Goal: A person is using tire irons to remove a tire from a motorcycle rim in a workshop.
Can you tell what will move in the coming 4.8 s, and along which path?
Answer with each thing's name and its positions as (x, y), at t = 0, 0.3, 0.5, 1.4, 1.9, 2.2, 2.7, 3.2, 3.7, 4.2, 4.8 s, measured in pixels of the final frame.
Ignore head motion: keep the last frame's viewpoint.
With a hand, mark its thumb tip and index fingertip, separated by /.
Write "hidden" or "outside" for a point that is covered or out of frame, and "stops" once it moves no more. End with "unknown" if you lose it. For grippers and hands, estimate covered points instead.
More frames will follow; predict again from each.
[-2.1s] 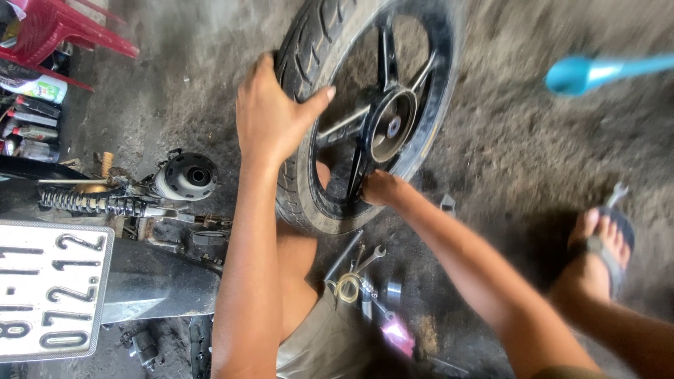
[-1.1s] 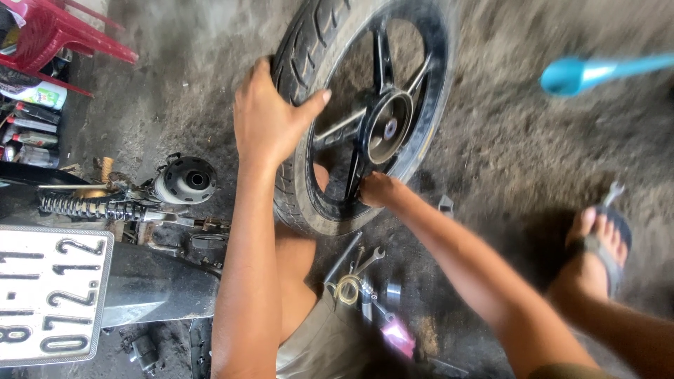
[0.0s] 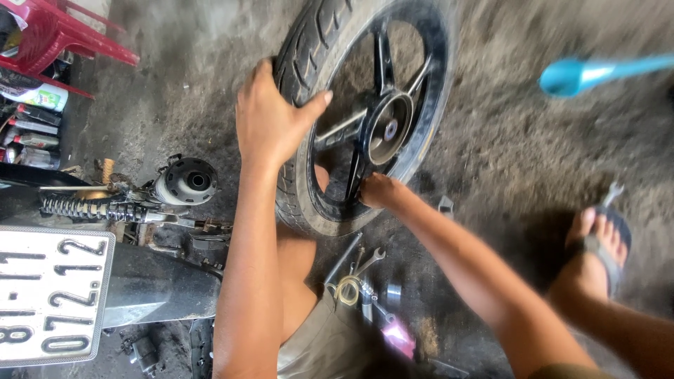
right hand: (374, 203)/(372, 198) (373, 202)/(372, 197) (369, 202)/(370, 197) (371, 203)/(372, 198) (372, 204)/(371, 196) (370, 204)/(371, 196) (370, 203)/(371, 199) (366, 202)/(369, 197) (366, 202)/(369, 198) (358, 198)/(358, 199) (358, 196)/(369, 201)

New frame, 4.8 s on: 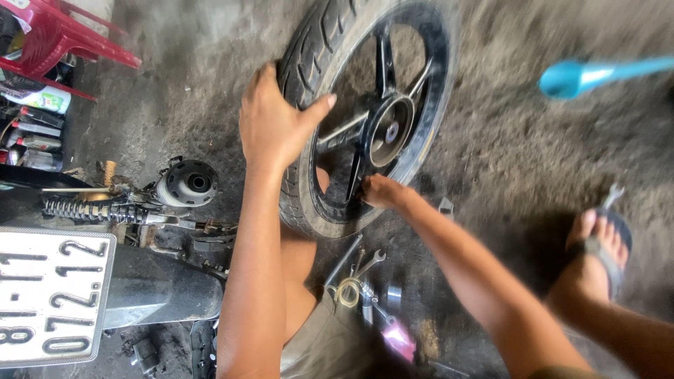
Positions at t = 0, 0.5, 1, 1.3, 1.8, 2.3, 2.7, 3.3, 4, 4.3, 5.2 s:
right hand: (358, 197)/(369, 203) (360, 197)/(368, 202) (366, 199)/(374, 196) (363, 200)/(372, 202) (370, 203)/(375, 195) (372, 203)/(378, 200) (375, 204)/(381, 194) (362, 199)/(374, 204) (358, 195)/(368, 205) (367, 204)/(376, 197) (359, 195)/(362, 206)

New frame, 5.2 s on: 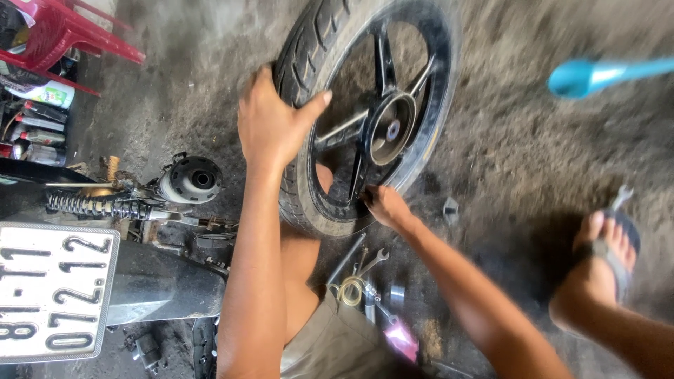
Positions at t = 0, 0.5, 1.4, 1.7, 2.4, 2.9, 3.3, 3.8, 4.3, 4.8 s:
left hand: (331, 91)/(264, 64) (331, 91)/(265, 65) (338, 94)/(275, 69) (344, 94)/(278, 66) (346, 96)/(279, 68) (347, 96)/(281, 68) stops
right hand: (362, 194)/(366, 205) (362, 194)/(366, 205) (386, 205)/(384, 196) (387, 205)/(387, 195) (385, 201)/(389, 188) (376, 205)/(386, 199) (387, 203)/(387, 191) (375, 204)/(379, 199) (386, 204)/(385, 191) (385, 205)/(382, 194)

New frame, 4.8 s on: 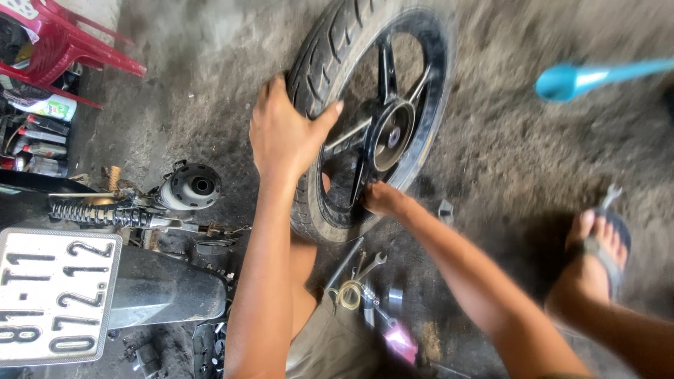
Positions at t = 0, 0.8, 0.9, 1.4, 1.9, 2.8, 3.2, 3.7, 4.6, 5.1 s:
motorcycle wheel with black rim and tire: (375, 126) (376, 126) (376, 126) (375, 126) (376, 127) (375, 126) (376, 126) (371, 126) (435, 167) (425, 169)
left hand: (343, 101)/(278, 75) (341, 106)/(284, 79) (341, 106)/(285, 79) (340, 105)/(284, 79) (341, 105)/(285, 79) (342, 106)/(284, 79) (343, 106)/(286, 79) (353, 115)/(292, 79) (349, 198)/(335, 203) (352, 229)/(352, 236)
right hand: (381, 207)/(378, 197) (374, 204)/(380, 203) (372, 204)/(379, 204) (373, 202)/(381, 205) (375, 202)/(378, 202) (368, 203)/(379, 206) (367, 202)/(378, 206) (402, 234)/(414, 230) (531, 202)/(536, 218) (517, 212)/(540, 220)

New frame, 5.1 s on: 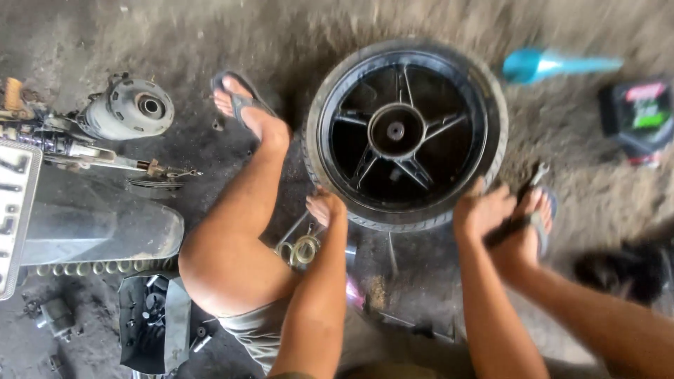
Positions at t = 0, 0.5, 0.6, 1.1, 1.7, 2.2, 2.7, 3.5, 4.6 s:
motorcycle wheel with black rim and tire: (400, 132) (396, 129) (396, 131) (395, 121) (396, 120) (395, 116) (391, 113) (393, 121) (396, 105)
left hand: (319, 185)/(316, 193) (320, 200)/(314, 209) (320, 202)/(315, 210) (316, 180)/(307, 186) (296, 117)/(291, 128) (241, 48)/(230, 68) (257, 60)/(257, 78) (309, 74)/(307, 98) (262, 27)/(249, 47)
right hand: (477, 181)/(495, 190) (370, 187)/(385, 190) (368, 184)/(383, 186) (381, 188)/(390, 187) (396, 182)/(405, 184) (499, 109)/(501, 123) (471, 109)/(493, 117) (462, 99)/(490, 92) (404, 186)/(412, 183)

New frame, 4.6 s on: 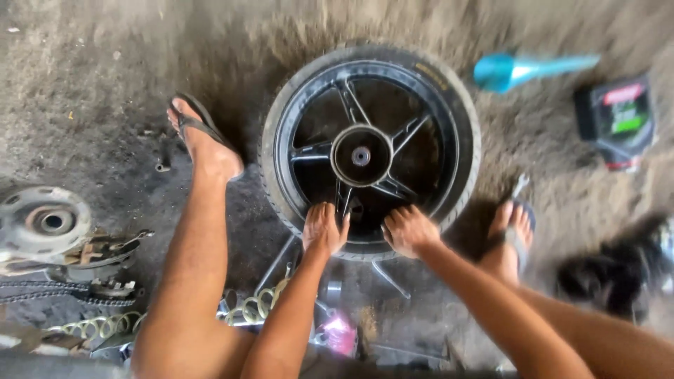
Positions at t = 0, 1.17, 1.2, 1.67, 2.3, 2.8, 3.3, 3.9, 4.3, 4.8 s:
motorcycle wheel with black rim and tire: (365, 155) (360, 155) (360, 156) (362, 158) (364, 166) (365, 163) (364, 161) (358, 177) (353, 178) (362, 162)
yellowish coiled air hose with metal nozzle: (263, 304) (263, 304) (263, 304) (263, 304) (263, 304) (263, 304) (263, 304) (241, 338) (354, 285) (361, 254)
left hand: (182, 96)/(172, 111) (300, 190)/(299, 178) (297, 179)/(295, 168) (269, 192)/(254, 191) (303, 224)/(275, 225) (353, 239)/(349, 235) (356, 240)/(349, 231) (217, 175)/(207, 162) (279, 208)/(238, 170) (346, 279)/(348, 221)
right hand: (383, 232)/(392, 226) (468, 108)/(470, 126) (464, 111)/(471, 126) (450, 125)/(476, 131) (407, 238)/(428, 262) (362, 269)/(377, 270) (313, 316)/(310, 310) (325, 345)/(314, 341) (357, 265)/(360, 253) (365, 232)/(364, 224)

